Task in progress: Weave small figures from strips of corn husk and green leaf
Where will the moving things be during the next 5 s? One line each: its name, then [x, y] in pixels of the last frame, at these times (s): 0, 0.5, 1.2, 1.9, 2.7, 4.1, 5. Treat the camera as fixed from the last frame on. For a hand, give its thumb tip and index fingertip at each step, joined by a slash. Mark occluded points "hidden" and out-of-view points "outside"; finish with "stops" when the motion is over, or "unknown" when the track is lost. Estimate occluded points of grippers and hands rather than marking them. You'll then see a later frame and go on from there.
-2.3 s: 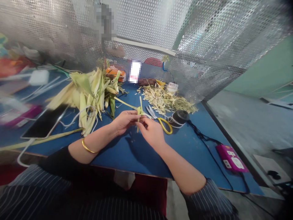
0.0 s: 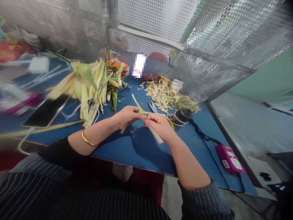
woven corn husk strip figure: [142, 112] [141, 112] [144, 119] [147, 127] [146, 107] [143, 108] [143, 113]
left hand: [147, 116]/[140, 117] [147, 114]/[141, 115] [148, 120]/[147, 123] [152, 128]/[150, 132] [147, 111]/[150, 110] [147, 110]/[147, 111] [147, 114]/[144, 116]
right hand: [145, 120]/[147, 125] [145, 122]/[147, 128] [152, 110]/[152, 114] [149, 114]/[149, 117] [148, 116]/[147, 119] [148, 116]/[150, 115] [150, 118]/[150, 124]

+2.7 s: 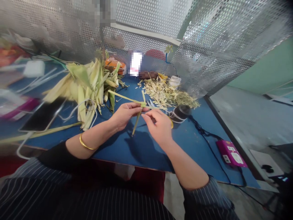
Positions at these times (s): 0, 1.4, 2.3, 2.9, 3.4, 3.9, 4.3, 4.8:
woven corn husk strip figure: [143, 106] [140, 107] [140, 112] [143, 118] [144, 119] [145, 126] [145, 127] [143, 113]
left hand: [144, 109]/[147, 108] [144, 108]/[144, 109] [145, 112]/[142, 115] [147, 118]/[146, 121] [148, 116]/[147, 124] [149, 128]/[149, 132] [149, 129]/[149, 134] [146, 112]/[144, 116]
right hand: [146, 115]/[145, 118] [146, 114]/[147, 113] [147, 117]/[148, 123] [147, 112]/[149, 115] [156, 106]/[156, 113] [144, 114]/[147, 118] [145, 113]/[146, 117] [144, 116]/[147, 121]

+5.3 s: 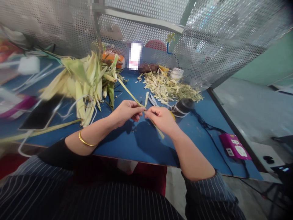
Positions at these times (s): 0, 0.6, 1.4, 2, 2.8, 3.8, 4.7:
woven corn husk strip figure: [144, 109] [145, 113] [142, 102] [140, 101] [145, 110] [146, 117] [142, 104]
left hand: [146, 109]/[144, 113] [149, 112]/[148, 117] [145, 104]/[146, 102] [143, 103]/[143, 103] [149, 110]/[146, 115] [148, 117]/[146, 122] [142, 107]/[144, 106]
right hand: [146, 111]/[147, 118] [147, 107]/[149, 111] [142, 111]/[140, 117] [143, 113]/[143, 118] [150, 103]/[148, 108] [149, 105]/[147, 104] [148, 112]/[145, 110]

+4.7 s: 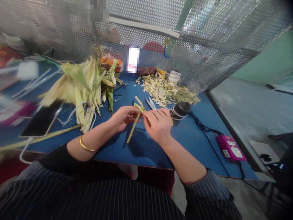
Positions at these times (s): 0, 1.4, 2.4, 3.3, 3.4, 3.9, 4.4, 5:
woven corn husk strip figure: [141, 109] [137, 108] [144, 115] stops
left hand: [141, 112]/[142, 111] [141, 108]/[139, 108] [147, 118]/[146, 118] [144, 115]/[138, 112] stops
right hand: [147, 117]/[143, 115] [144, 118]/[137, 114] [146, 113]/[150, 118] [150, 117]/[146, 116] [150, 115]/[148, 114] [149, 110]/[147, 110] [153, 107]/[149, 112] [150, 110]/[148, 112]

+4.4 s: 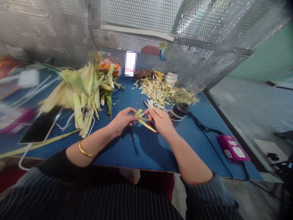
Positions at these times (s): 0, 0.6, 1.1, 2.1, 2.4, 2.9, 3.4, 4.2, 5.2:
woven corn husk strip figure: [140, 116] [140, 116] [141, 116] [142, 114] [141, 116] [142, 118] [147, 127] [146, 124] [145, 126]
left hand: [141, 117]/[137, 114] [142, 119]/[138, 115] [141, 117]/[136, 116] [141, 115]/[140, 113] [143, 118]/[141, 116] [144, 121]/[144, 121] [146, 129]/[146, 133] [146, 126]/[144, 130] [149, 130]/[141, 133]
right hand: [150, 109]/[147, 114] [148, 112]/[146, 114] [148, 116]/[148, 118] [148, 114]/[147, 116] [147, 115]/[146, 116] [145, 114]/[145, 111] [146, 114]/[147, 117] [157, 105]/[157, 108] [149, 110]/[148, 109]

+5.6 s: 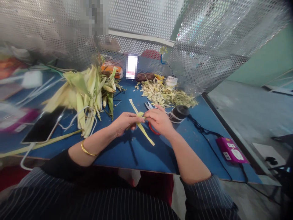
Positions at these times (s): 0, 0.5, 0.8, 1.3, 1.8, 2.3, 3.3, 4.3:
woven corn husk strip figure: [141, 116] [140, 116] [134, 107] [138, 110] [136, 110] [137, 111] [141, 118] [142, 129]
left hand: [144, 119]/[143, 123] [144, 118]/[143, 121] [139, 109]/[139, 111] [143, 113]/[143, 115] [140, 111]/[140, 113] [142, 113]/[137, 115] [143, 111]/[142, 121] [147, 129]/[147, 135]
right hand: [147, 117]/[144, 118] [152, 112]/[149, 110] [148, 119]/[145, 120] [137, 121]/[137, 128] [132, 130]/[134, 137] [144, 117]/[146, 124] [145, 113]/[144, 117] [140, 120]/[140, 122]

